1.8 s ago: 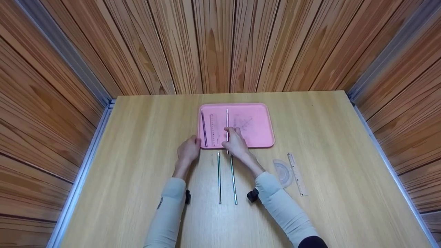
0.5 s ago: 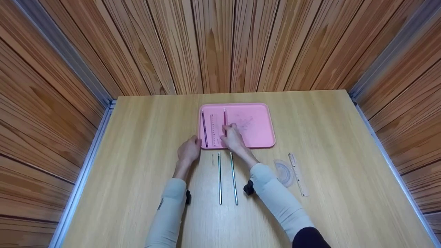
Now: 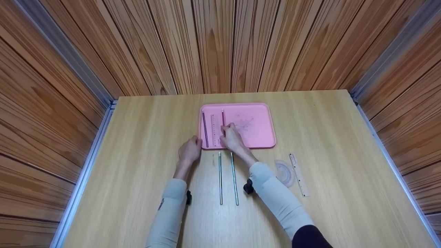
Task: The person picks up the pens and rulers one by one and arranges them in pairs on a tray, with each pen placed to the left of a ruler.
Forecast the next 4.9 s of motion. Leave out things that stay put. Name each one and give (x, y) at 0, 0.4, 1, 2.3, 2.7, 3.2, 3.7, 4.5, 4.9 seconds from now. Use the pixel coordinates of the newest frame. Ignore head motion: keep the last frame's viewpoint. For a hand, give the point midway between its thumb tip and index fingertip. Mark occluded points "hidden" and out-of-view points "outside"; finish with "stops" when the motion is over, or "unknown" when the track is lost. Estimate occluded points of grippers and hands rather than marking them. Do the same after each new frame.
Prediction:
right hand: (225, 132) (225, 132) (223, 133) (235, 144) (242, 148) (245, 153) (253, 160) (259, 171) (259, 172)

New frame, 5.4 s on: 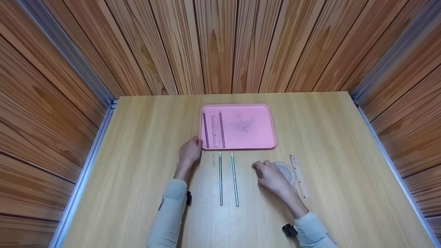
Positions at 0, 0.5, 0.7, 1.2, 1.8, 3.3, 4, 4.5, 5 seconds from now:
clear triangular set square: (263, 180) (262, 180) (262, 179) (262, 179) (262, 179) (258, 173) (256, 164) (254, 158) (249, 152)
right hand: (259, 173) (260, 173) (260, 174) (261, 175) (263, 174) (260, 167) (259, 159) (257, 154) (254, 149)

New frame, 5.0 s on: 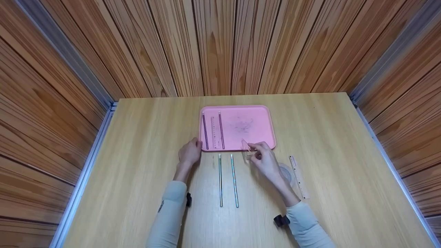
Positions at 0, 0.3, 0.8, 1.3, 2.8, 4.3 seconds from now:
clear triangular set square: (248, 153) (245, 149) (240, 143) (236, 138) (231, 136) (231, 137)
right hand: (254, 151) (251, 148) (247, 143) (242, 137) (238, 135) (230, 148)

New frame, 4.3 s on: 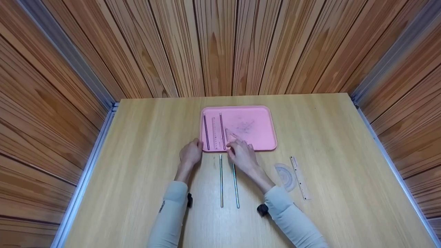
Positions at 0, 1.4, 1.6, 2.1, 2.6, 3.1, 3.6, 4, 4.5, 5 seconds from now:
green pencil: (221, 181) (221, 181) (221, 181) (222, 181) (221, 182) (221, 184) (221, 184) (221, 181) (226, 167) (238, 142)
right hand: (231, 149) (223, 172) (223, 175) (222, 179) (221, 184) (220, 190) (223, 188) (223, 185) (227, 171) (240, 147)

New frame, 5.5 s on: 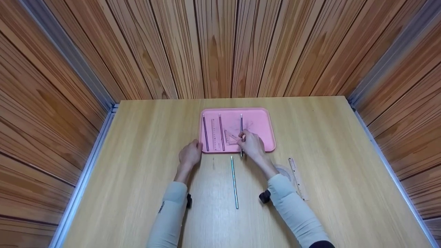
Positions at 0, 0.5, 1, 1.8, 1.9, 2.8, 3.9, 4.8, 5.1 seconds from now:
right hand: (242, 139) (245, 133) (243, 133) (242, 135) (241, 135) (251, 142) (267, 157) (280, 172) (279, 173)

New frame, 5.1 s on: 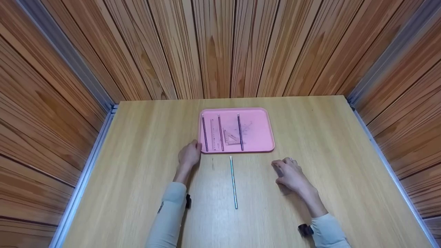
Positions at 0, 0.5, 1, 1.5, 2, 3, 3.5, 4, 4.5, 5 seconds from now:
clear plastic protractor: (282, 178) (282, 180) (283, 178) (283, 181) (275, 173) (262, 146) (257, 139) (253, 136) (251, 135) (248, 135)
right hand: (278, 172) (279, 171) (284, 165) (282, 170) (278, 162) (268, 141) (262, 135) (258, 131) (257, 129) (254, 131)

